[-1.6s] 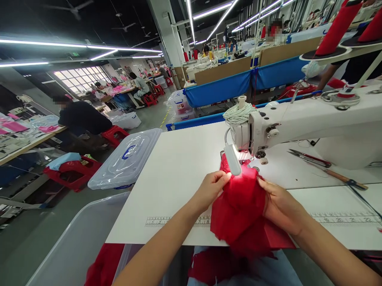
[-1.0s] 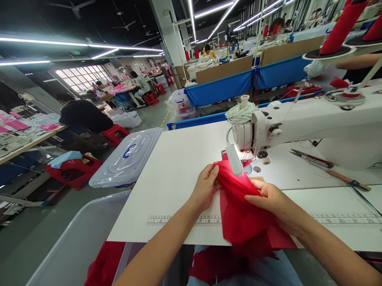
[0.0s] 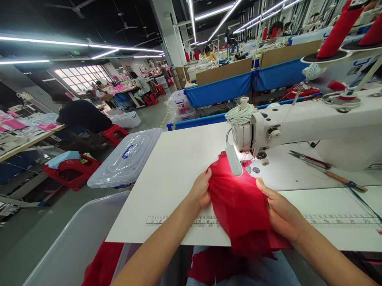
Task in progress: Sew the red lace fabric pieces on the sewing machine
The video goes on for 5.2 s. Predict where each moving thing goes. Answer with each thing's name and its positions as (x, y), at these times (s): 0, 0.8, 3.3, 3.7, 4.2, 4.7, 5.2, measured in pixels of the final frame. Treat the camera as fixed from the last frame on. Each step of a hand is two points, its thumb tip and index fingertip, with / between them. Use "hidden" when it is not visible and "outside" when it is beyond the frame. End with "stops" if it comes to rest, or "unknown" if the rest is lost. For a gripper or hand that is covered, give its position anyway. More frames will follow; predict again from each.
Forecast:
red lace fabric piece: (240, 205) (238, 204) (260, 215) (264, 213) (273, 206) (260, 202) (263, 201)
left hand: (215, 165)/(222, 164) (217, 163)/(221, 164) (247, 206)/(258, 204) (243, 202)/(253, 200) (221, 264)/(229, 253) (260, 206)/(256, 202) (237, 189)/(238, 194)
right hand: (252, 179)/(244, 185) (251, 190)/(242, 182) (301, 252)/(281, 246) (270, 218)/(269, 222) (280, 204)/(275, 189) (269, 212)/(259, 210) (254, 228)/(251, 224)

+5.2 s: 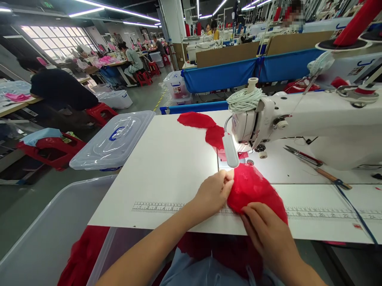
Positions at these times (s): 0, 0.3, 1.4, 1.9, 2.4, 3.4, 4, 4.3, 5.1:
red lace fabric piece: (255, 193) (270, 191) (243, 205) (253, 206) (251, 208) (256, 202) stops
right hand: (244, 218)/(241, 214) (281, 194)/(278, 194) (257, 195)/(250, 196) (267, 176)/(259, 171) (248, 180)/(237, 180) (253, 176)/(239, 170) (256, 175)/(239, 166) (256, 174)/(240, 167) (253, 171)/(240, 167)

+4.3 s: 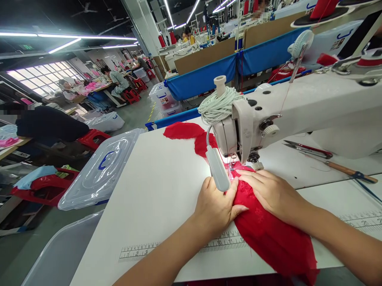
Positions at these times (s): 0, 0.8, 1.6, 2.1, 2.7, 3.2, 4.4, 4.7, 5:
red lace fabric piece: (267, 226) (267, 226) (266, 219) (265, 219) (263, 218) (262, 216) (260, 211) stops
left hand: (248, 207)/(236, 178) (246, 205)/(235, 177) (251, 225)/(239, 188) (248, 228)/(239, 187) (246, 220)/(237, 182) (250, 223)/(240, 190) (250, 217)/(237, 181) (247, 214)/(237, 195) (241, 203)/(237, 191)
right hand: (258, 186)/(238, 180) (254, 183)/(239, 180) (262, 190)/(244, 190) (260, 190)/(244, 189) (264, 187)/(239, 183) (265, 189)/(247, 194) (259, 184)/(243, 183) (264, 185)/(242, 187) (260, 193)/(250, 203)

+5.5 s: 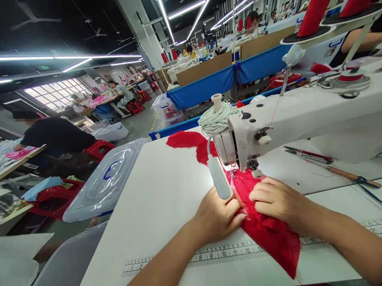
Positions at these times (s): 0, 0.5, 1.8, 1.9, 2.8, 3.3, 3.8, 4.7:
red lace fabric piece: (263, 219) (264, 219) (260, 212) (260, 212) (260, 213) (259, 208) (257, 207) (252, 204)
left hand: (245, 213)/(236, 211) (258, 237)/(243, 194) (257, 226)/(240, 187) (255, 226)/(240, 186) (259, 239)/(243, 193) (255, 227)/(240, 188) (250, 221)/(241, 202) (234, 213)/(240, 217)
right hand: (261, 202)/(268, 218) (257, 201)/(254, 206) (256, 192)/(252, 198) (257, 193)/(249, 196) (266, 194)/(247, 199) (265, 191)/(245, 193) (270, 191)/(248, 190) (266, 194)/(257, 203)

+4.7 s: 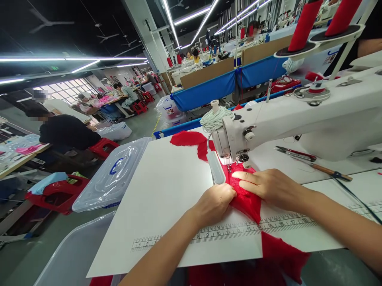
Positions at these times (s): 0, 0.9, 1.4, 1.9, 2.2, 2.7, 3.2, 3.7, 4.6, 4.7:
red lace fabric piece: (244, 192) (242, 176) (247, 172) (247, 172) (246, 173) (244, 191) (244, 192) (245, 192) (243, 189) (243, 189)
second red lace fabric piece: (283, 254) (283, 254) (283, 231) (284, 230) (285, 229) (274, 234) stops
left hand: (228, 200)/(233, 203) (232, 174)/(225, 180) (240, 184)/(227, 182) (235, 180)/(228, 181) (232, 182)/(224, 184) (227, 185)/(232, 190) (248, 209)/(237, 186) (249, 212)/(236, 185) (242, 204)/(233, 180) (240, 203)/(233, 180)
right hand: (255, 184)/(247, 192) (257, 179)/(246, 171) (256, 170)/(254, 166) (253, 167)/(249, 166) (252, 169)/(251, 171) (255, 181)/(244, 187) (252, 183)/(246, 189) (260, 183)/(250, 188) (257, 179)/(254, 187) (257, 180)/(254, 187)

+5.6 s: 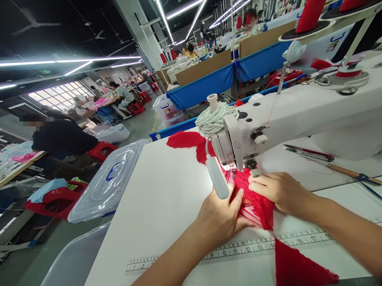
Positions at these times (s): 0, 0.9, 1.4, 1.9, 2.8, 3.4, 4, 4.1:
red lace fabric piece: (252, 200) (251, 197) (250, 197) (252, 197) (248, 183) (247, 183) (249, 192) (251, 194)
left hand: (260, 228)/(241, 191) (256, 219)/(238, 187) (254, 217)/(238, 186) (232, 199)/(237, 204) (235, 181)/(227, 190) (238, 188)/(227, 192) (231, 194)/(236, 200) (232, 195)/(237, 203)
right hand: (262, 184)/(259, 196) (258, 182)/(262, 194) (268, 184)/(256, 187) (256, 197)/(256, 203) (271, 178)/(255, 175) (263, 179)/(252, 182) (260, 189)/(247, 189) (261, 189)/(246, 192)

